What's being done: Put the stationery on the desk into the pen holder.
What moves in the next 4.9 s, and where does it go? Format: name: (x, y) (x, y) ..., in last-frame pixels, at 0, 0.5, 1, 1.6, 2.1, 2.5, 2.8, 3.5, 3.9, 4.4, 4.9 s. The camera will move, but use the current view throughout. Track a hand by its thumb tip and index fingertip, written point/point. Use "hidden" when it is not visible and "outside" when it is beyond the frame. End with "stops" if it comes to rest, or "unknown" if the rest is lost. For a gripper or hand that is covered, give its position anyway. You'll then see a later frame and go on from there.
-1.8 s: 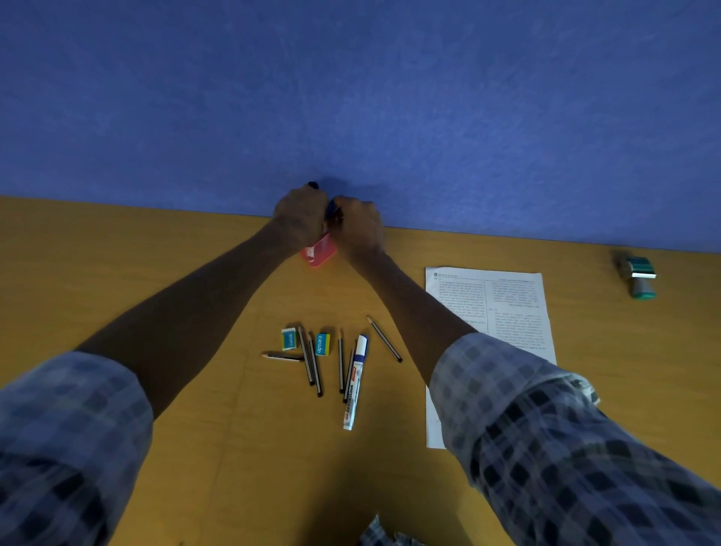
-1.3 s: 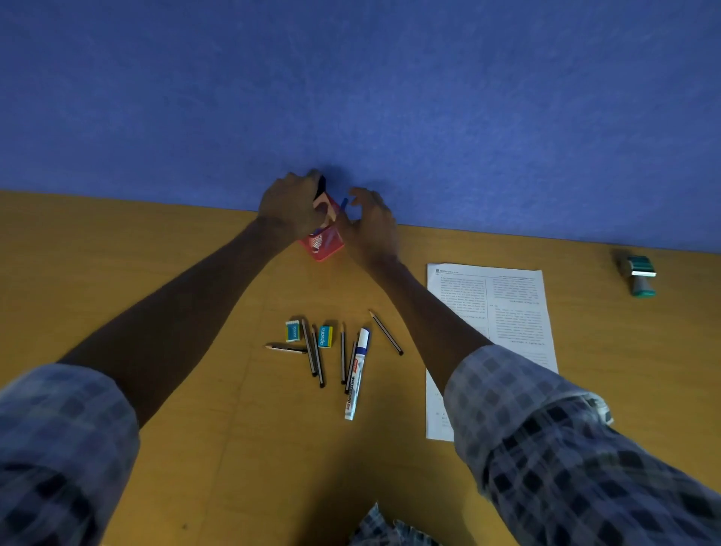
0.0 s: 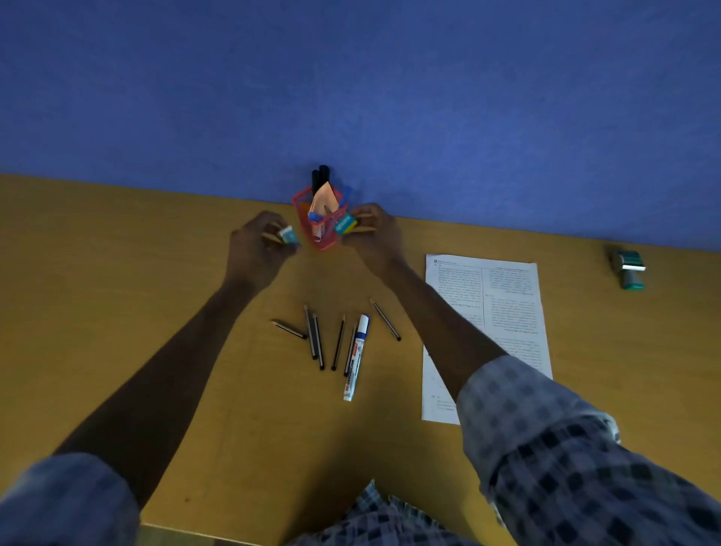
blue and white eraser: (288, 235) (309, 196) stops
blue and yellow eraser: (346, 224) (331, 204) (329, 210) stops
white marker with blue cap: (356, 358) (356, 358) (356, 358) (356, 358) (358, 349) (363, 331) (367, 310) (343, 180) (340, 182) (340, 193) (340, 202)
black striped pencil: (310, 332) (310, 332) (310, 332) (310, 332) (310, 351) (312, 357) (305, 348) (316, 176) (319, 182) hidden hidden
left hand: (299, 251)/(289, 230) (309, 199)/(309, 201) (306, 188)/(298, 194) (322, 306)/(301, 294) (322, 315)/(312, 308) (313, 312)/(315, 309) (312, 309)/(306, 300) (316, 169)/(318, 159) (322, 165)/(322, 161) (317, 201)/(311, 208) (298, 266)/(286, 265)
right hand: (336, 235)/(351, 217) (334, 206)/(334, 199) (339, 211)/(344, 208) (349, 311)/(366, 302) (352, 315)/(361, 304) (357, 292)/(368, 287) (362, 273)/(372, 271) (350, 157)/(358, 154) (339, 162)/(347, 159) (329, 183)/(332, 186) (344, 264)/(350, 259)

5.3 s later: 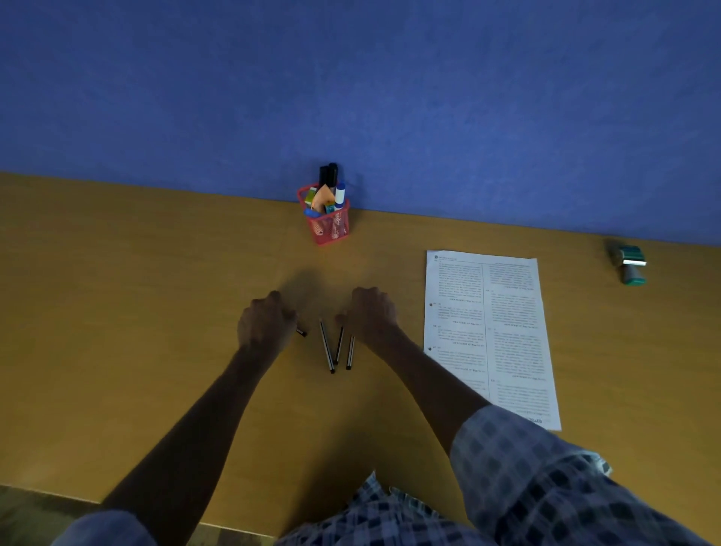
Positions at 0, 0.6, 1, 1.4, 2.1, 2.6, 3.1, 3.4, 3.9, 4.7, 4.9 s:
pair of striped pencils, one short and one long: (327, 346) (328, 350) (325, 309) (322, 262) (316, 163) (320, 196) hidden hidden hidden hidden hidden
pair of black striped pencils: (345, 344) (354, 350) (350, 309) (346, 265) (337, 175) (332, 202) hidden hidden hidden hidden hidden
black striped pencil: (390, 317) (390, 317) (390, 317) (390, 317) (390, 317) (390, 317) (390, 317) (389, 316) (344, 220) hidden hidden
left hand: (292, 311)/(278, 308) (328, 317)/(314, 319) (318, 314)/(314, 314) (308, 312)/(314, 309) (309, 140)/(317, 135) (323, 192)/(322, 198) (319, 201)/(311, 182) (322, 226)/(293, 190) (336, 220)/(313, 193) (335, 214)/(306, 198) (337, 207)/(300, 200)
right hand: (339, 314)/(355, 308) (338, 316)/(348, 305) (338, 309)/(341, 310) (345, 302)/(341, 301) (350, 159)/(348, 156) (336, 185)/(338, 189) (363, 216)/(363, 214) (366, 292)/(372, 282) (361, 200)/(356, 202) (336, 202)/(336, 197) (357, 202)/(357, 203)

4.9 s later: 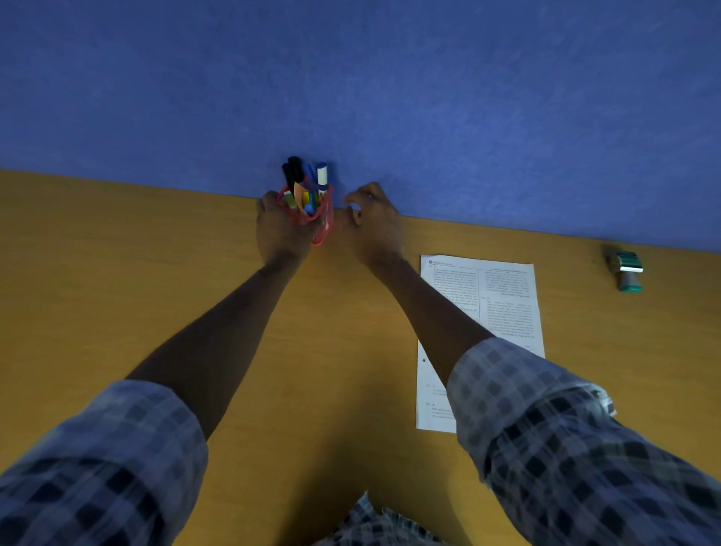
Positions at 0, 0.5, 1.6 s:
left hand: (326, 211)/(286, 202) (329, 222)/(258, 197) (430, 389)/(424, 328)
right hand: (348, 206)/(348, 207) (384, 232)/(386, 220) (463, 351)/(475, 304)

